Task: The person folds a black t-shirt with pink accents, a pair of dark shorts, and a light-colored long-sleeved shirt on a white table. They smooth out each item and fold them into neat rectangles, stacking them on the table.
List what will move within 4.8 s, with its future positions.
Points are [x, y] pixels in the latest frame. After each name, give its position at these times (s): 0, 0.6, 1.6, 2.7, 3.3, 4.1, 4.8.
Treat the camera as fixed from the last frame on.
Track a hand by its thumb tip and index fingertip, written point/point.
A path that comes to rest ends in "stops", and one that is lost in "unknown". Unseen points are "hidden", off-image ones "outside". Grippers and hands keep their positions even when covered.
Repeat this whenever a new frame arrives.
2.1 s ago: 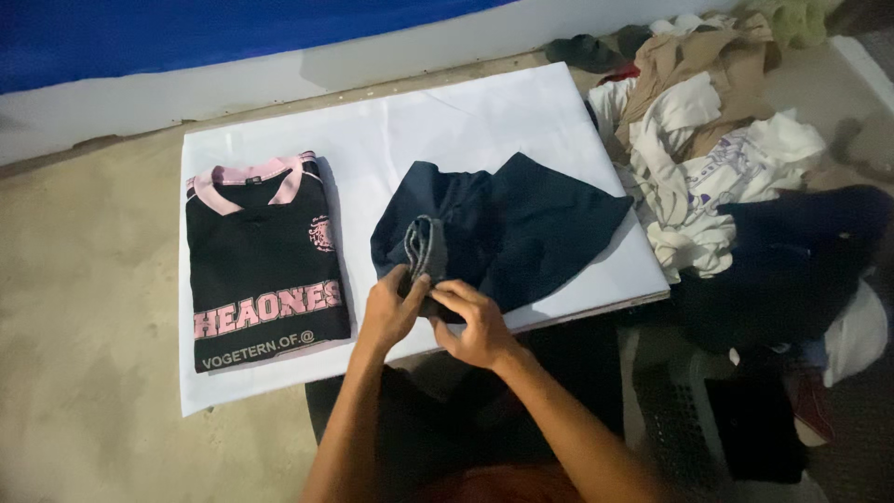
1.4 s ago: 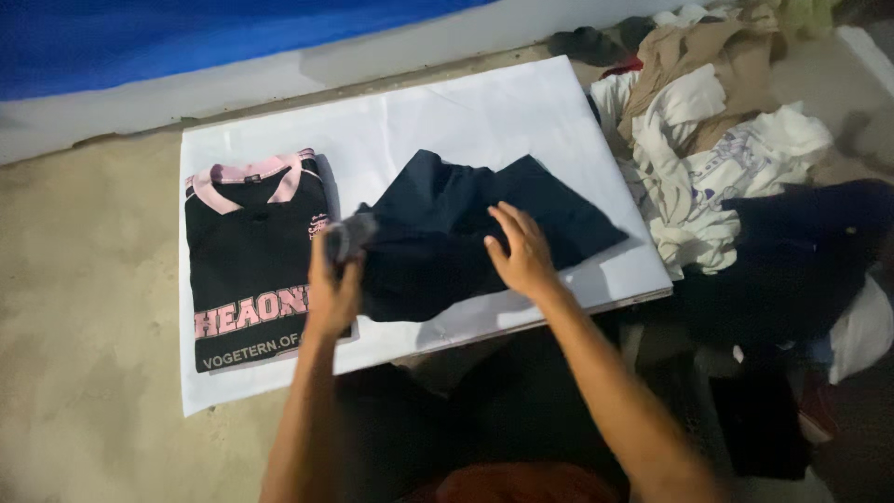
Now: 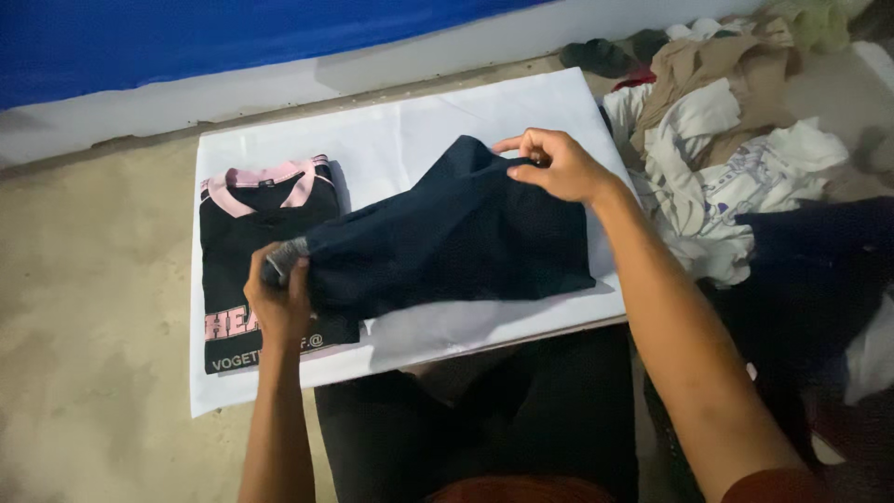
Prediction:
dark navy shorts with grey waistband: [447, 238] [428, 267] [436, 241] [438, 257] [446, 270] [426, 265] [422, 257]
left hand: [301, 257]/[286, 250] [296, 247]/[288, 245] [274, 255]/[272, 253] [296, 269]/[277, 263] [311, 276]/[296, 284] [294, 276]/[293, 290] [289, 288]/[289, 283]
right hand: [515, 174]/[533, 166] [507, 236]/[496, 197] [580, 168]/[593, 143] [562, 210]/[576, 205] [536, 203]/[553, 199] [540, 232]/[573, 208] [561, 193]/[557, 203]

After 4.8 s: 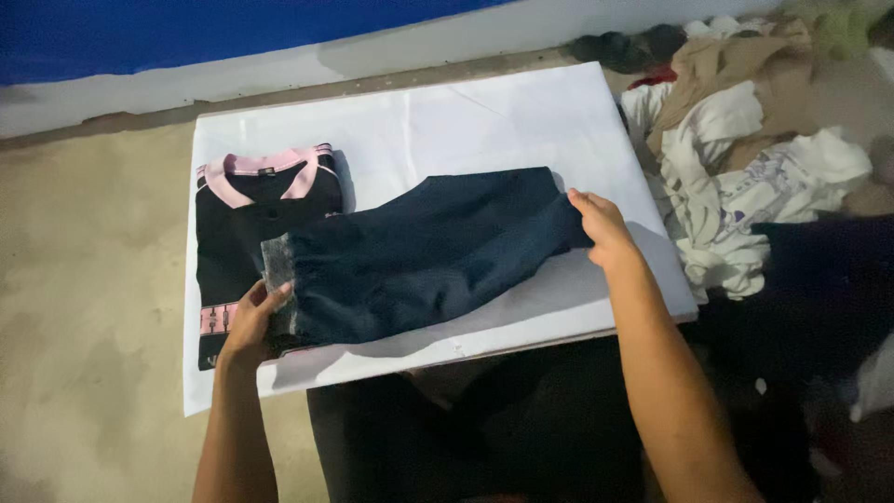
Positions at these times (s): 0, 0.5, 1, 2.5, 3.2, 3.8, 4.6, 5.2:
dark navy shorts with grey waistband: [426, 258] [430, 259] [437, 253] [437, 279] [440, 279] [438, 280] [454, 273] [481, 262]
left hand: [288, 288]/[287, 281] [291, 288]/[286, 280] [265, 272]/[254, 259] [372, 269]/[335, 226] [457, 333]/[423, 263] [310, 301]/[274, 316] [367, 270]/[341, 246] [523, 254]/[499, 237]
right hand: [574, 197]/[568, 207] [574, 274]/[587, 245] [579, 239]/[583, 231] [497, 231]/[516, 192] [489, 273]/[506, 228] [502, 259]/[520, 218] [550, 232]/[568, 204] [571, 250]/[580, 221]

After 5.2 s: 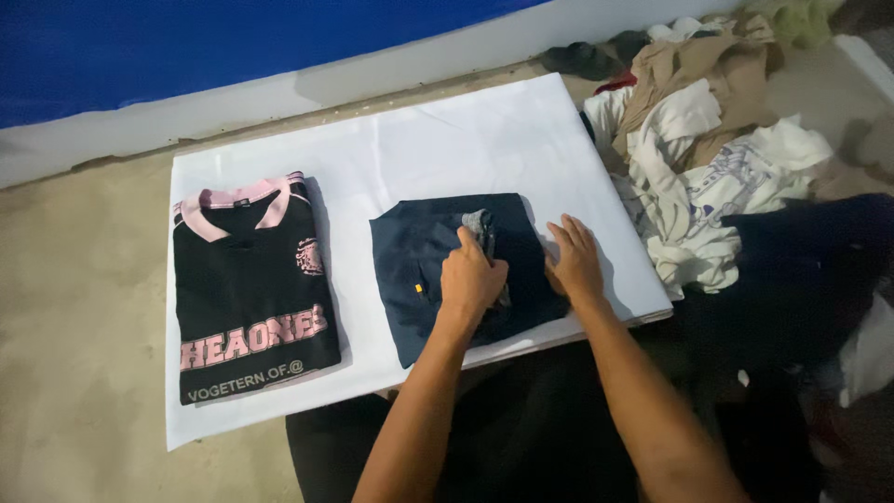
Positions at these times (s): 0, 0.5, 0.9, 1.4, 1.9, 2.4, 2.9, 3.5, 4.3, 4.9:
dark navy shorts with grey waistband: [454, 270] [466, 269] [467, 265] [465, 265] [469, 282] [466, 282] [278, 264] [242, 312] [231, 322] [229, 310]
left hand: [494, 259]/[469, 244] [464, 218]/[433, 205] [541, 255]/[508, 244] [499, 318]/[454, 253] [418, 282]/[394, 279] [421, 289]/[401, 269] [277, 320]/[247, 317] [238, 363]/[185, 392] [320, 345]/[234, 328] [455, 279]/[430, 248]
right hand: [546, 253]/[552, 224] [547, 252]/[550, 222] [555, 242]/[552, 224] [494, 274]/[494, 241] [506, 277]/[506, 246] [487, 248]/[507, 256] [289, 206]/[296, 179] [262, 295]/[249, 256] [250, 309]/[247, 259] [475, 237]/[485, 203]

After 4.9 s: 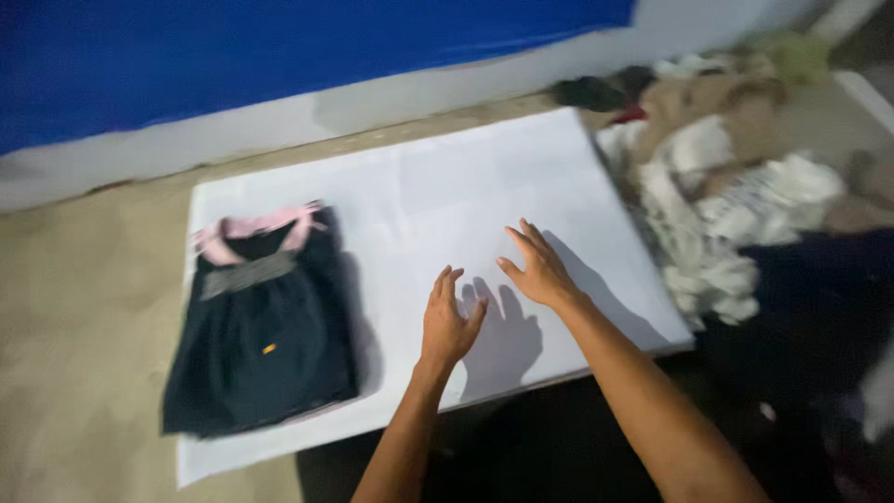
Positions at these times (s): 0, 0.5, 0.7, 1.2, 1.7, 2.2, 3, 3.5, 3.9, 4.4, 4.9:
plain cream shirt: [670, 198] [670, 198] [670, 198] [662, 182] [634, 223] [481, 295] [469, 286] [471, 312] [469, 322] [469, 325] [471, 312]
left hand: [484, 302]/[459, 271] [585, 294]/[570, 260] [594, 308]/[579, 264] [595, 305]/[580, 261] [541, 290]/[538, 264] [365, 311]/[364, 302] [352, 300]/[350, 299] [392, 349]/[358, 339] [372, 324]/[376, 310] [372, 339]/[366, 316] [394, 347]/[376, 317]
right hand: [500, 260]/[510, 227] [595, 258]/[607, 240] [638, 264]/[653, 253] [649, 257]/[654, 253] [507, 276]/[505, 257] [505, 301]/[511, 286] [556, 209]/[565, 204] [528, 311]/[532, 296] [502, 323]/[505, 286] [518, 296]/[527, 285] [510, 300]/[518, 290]

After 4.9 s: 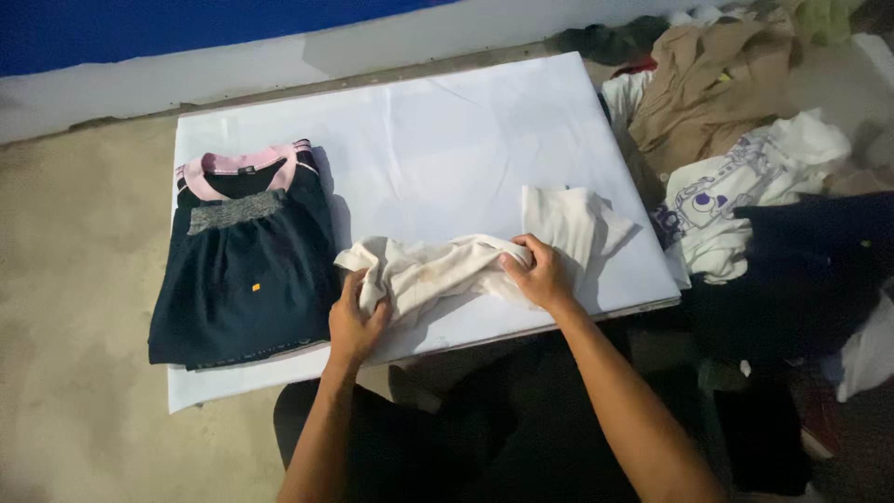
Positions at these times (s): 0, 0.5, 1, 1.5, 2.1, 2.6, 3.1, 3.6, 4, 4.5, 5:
plain cream shirt: [461, 265] [447, 266] [458, 219] [466, 245] [448, 230] [450, 226] [464, 213] [486, 244] [457, 264] [468, 233] [453, 214]
left hand: [386, 301]/[368, 272] [340, 267]/[326, 241] [359, 244]/[346, 221] [421, 300]/[403, 270] [297, 227]/[292, 224] [300, 238]/[293, 234] [307, 227]/[296, 236] [405, 288]/[405, 276] [366, 292]/[370, 295] [351, 250]/[343, 243] [322, 129]/[307, 108]
right hand: [502, 258]/[511, 249] [530, 217]/[525, 225] [510, 190]/[517, 184] [448, 304]/[428, 278] [514, 192]/[527, 174] [573, 172]/[579, 176] [614, 144]/[598, 150] [582, 164]/[567, 171] [503, 279]/[495, 260] [580, 128]/[588, 120] [477, 278]/[476, 251]

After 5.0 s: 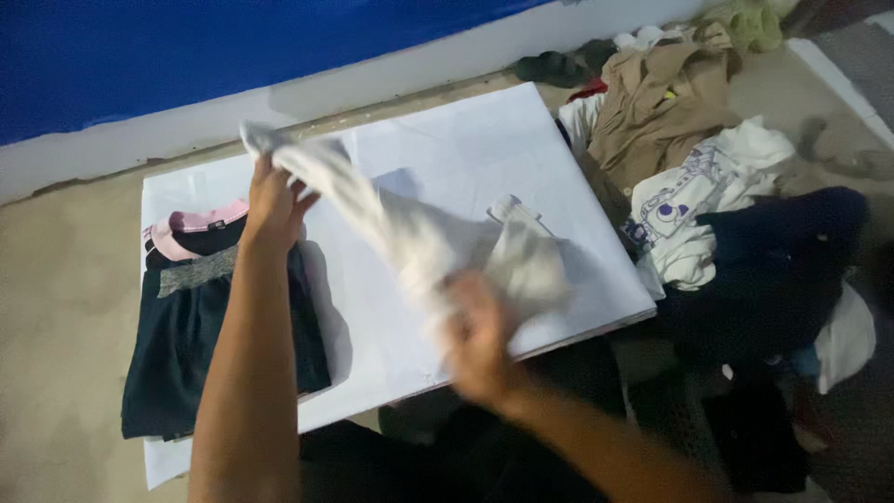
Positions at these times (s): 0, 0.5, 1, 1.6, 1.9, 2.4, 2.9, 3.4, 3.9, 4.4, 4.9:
plain cream shirt: [426, 245] [421, 281] [412, 290] [413, 307] [417, 300] [426, 269] [446, 274] [441, 269] [443, 263] stops
left hand: [289, 165]/[273, 144] [326, 256]/[284, 223] [338, 260]/[320, 238] [325, 268]/[303, 237] [302, 269]/[299, 237] [334, 249]/[312, 203] [391, 312]/[359, 260] [396, 315]/[359, 256] [355, 304]/[335, 240] [396, 281]/[364, 243] [398, 276]/[366, 238]
right hand: [452, 312]/[448, 285] [397, 326]/[393, 300] [439, 258]/[454, 248] [447, 272]/[442, 253] [487, 226]/[491, 218] [501, 210]/[485, 179] [580, 251]/[598, 247] [589, 224]/[606, 205] [637, 254]/[647, 262] [508, 250]/[519, 214] [510, 248]/[520, 213]

